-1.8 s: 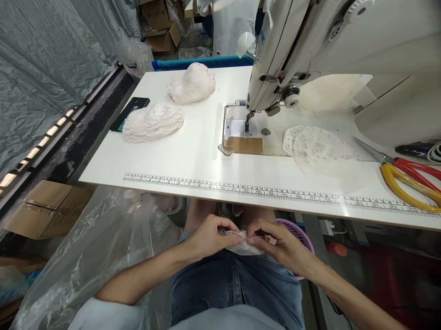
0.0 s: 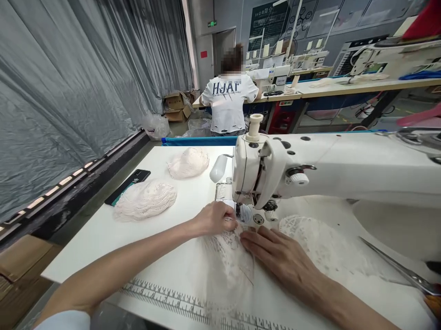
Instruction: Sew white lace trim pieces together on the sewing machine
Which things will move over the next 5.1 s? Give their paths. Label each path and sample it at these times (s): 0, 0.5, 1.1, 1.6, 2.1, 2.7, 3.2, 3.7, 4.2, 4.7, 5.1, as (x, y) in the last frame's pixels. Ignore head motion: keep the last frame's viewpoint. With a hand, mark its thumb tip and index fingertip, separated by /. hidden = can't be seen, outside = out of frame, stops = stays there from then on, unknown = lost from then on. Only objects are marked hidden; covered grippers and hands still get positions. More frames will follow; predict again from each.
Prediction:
white lace and mesh piece: (227, 266) (226, 246) (225, 231) (222, 222) (213, 209) (215, 203) (217, 203) (201, 265) outside outside (231, 265)
left hand: (237, 223)/(236, 227) (233, 211)/(231, 211) (225, 209)/(230, 218) (229, 204)/(226, 215) (226, 226)/(232, 232) (226, 216)/(225, 225) (224, 223)/(221, 229) (225, 237)/(219, 230) outside outside/(216, 322) (199, 299)/(202, 294)
right hand: (256, 245)/(241, 241) (258, 245)/(242, 242) (248, 246)/(236, 229) (245, 248)/(234, 227) (246, 250)/(237, 233) (244, 252)/(236, 235) (246, 248)/(236, 235) (229, 262)/(227, 233) outside outside (278, 276)/(261, 278)

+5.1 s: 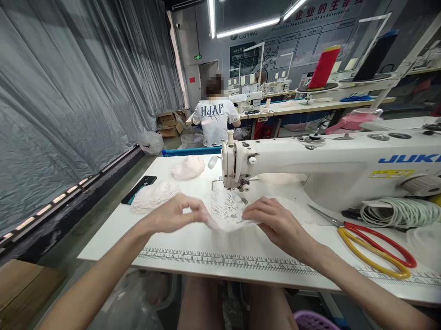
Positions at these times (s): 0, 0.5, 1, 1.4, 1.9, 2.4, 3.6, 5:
white lace and mesh piece: (226, 213) (213, 248) (218, 273) (241, 317) outside (209, 267) (210, 209) (210, 200)
left hand: (211, 219)/(211, 226) (225, 226)/(225, 216) (231, 252)/(226, 249) (238, 326)/(233, 315) outside (217, 233)/(212, 237) (230, 211)/(229, 210) (229, 206)/(229, 206)
right hand: (252, 217)/(245, 223) (241, 224)/(240, 222) (240, 248)/(240, 252) (253, 291)/(255, 308) outside (227, 251)/(239, 273) (245, 208)/(233, 211) (245, 211)/(235, 213)

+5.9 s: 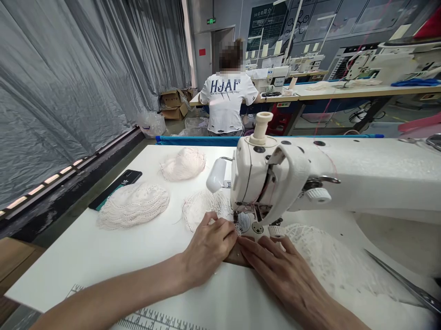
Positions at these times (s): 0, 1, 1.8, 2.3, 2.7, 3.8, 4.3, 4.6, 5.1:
white lace and mesh piece: (207, 209) (207, 199) (177, 230) (257, 275) (339, 266) stops
white lace and mesh piece: (325, 254) (325, 254) (325, 254) (311, 248) outside outside outside outside outside
left hand: (233, 234)/(239, 237) (228, 224)/(235, 228) (206, 264)/(221, 257) outside outside outside outside outside outside
right hand: (257, 257)/(240, 248) (252, 253)/(239, 247) outside (351, 264)/(343, 273) unknown

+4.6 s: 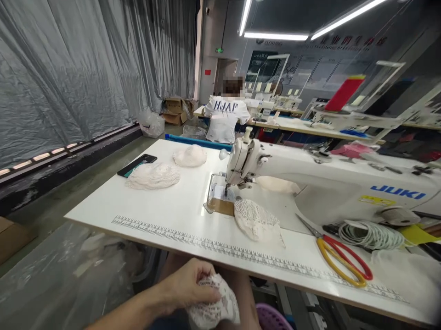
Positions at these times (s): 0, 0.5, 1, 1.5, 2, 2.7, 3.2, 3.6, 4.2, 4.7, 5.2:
white lace and mesh piece: (214, 303) (210, 304) (205, 300) (232, 229) (222, 229) (225, 228) (231, 230) (231, 231) (229, 226) (228, 213) (226, 205)
left hand: (223, 296)/(215, 288) (216, 310)/(216, 296) (209, 291)/(204, 283) (209, 210)/(215, 219) (223, 208)/(220, 206) (226, 203)/(230, 199) (226, 200)/(229, 202) (226, 203)/(228, 206) (229, 205)/(231, 205) (225, 196)/(224, 196) (225, 191)/(225, 192)

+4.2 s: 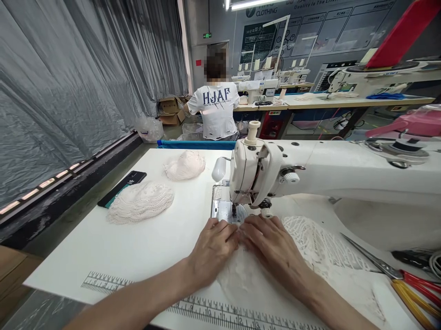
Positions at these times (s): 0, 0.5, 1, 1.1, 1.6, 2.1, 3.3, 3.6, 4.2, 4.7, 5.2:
white lace and mesh piece: (243, 270) (239, 244) (235, 231) (235, 231) (244, 223) (244, 226) (242, 224) (240, 220) (232, 205) (236, 209) (235, 209)
left hand: (238, 240)/(242, 237) (232, 222)/(230, 222) (231, 214)/(231, 215) (232, 220)/(233, 220) (242, 264)/(234, 248) (234, 238)/(234, 238) (230, 245)/(236, 248) (237, 251)/(236, 247) (234, 226)/(238, 218) (227, 225)/(228, 227) (221, 221)/(222, 225)
right hand: (247, 229)/(244, 232) (241, 226)/(240, 219) (242, 224)/(240, 213) (241, 234)/(240, 223) (243, 249)/(241, 249) (250, 244)/(242, 247) (243, 256)/(238, 259) (240, 262)/(240, 245) (242, 235)/(239, 212) (242, 247)/(238, 230) (242, 244)/(239, 229)

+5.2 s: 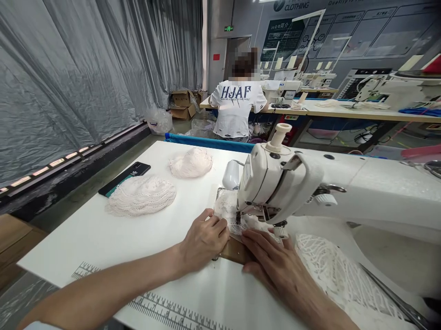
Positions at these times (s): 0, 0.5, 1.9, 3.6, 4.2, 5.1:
white lace and mesh piece: (240, 218) (232, 207) (211, 263) (218, 254) (212, 212) (210, 208)
left hand: (223, 228)/(224, 233) (227, 226)/(227, 223) (236, 240)/(238, 242) (229, 236)/(234, 244) (223, 214)/(228, 223) (231, 235)/(234, 241)
right hand: (245, 260)/(242, 241) (251, 247)/(246, 232) (257, 267)/(244, 266) (261, 256)/(245, 252) (243, 254)/(239, 237) (249, 260)/(241, 245)

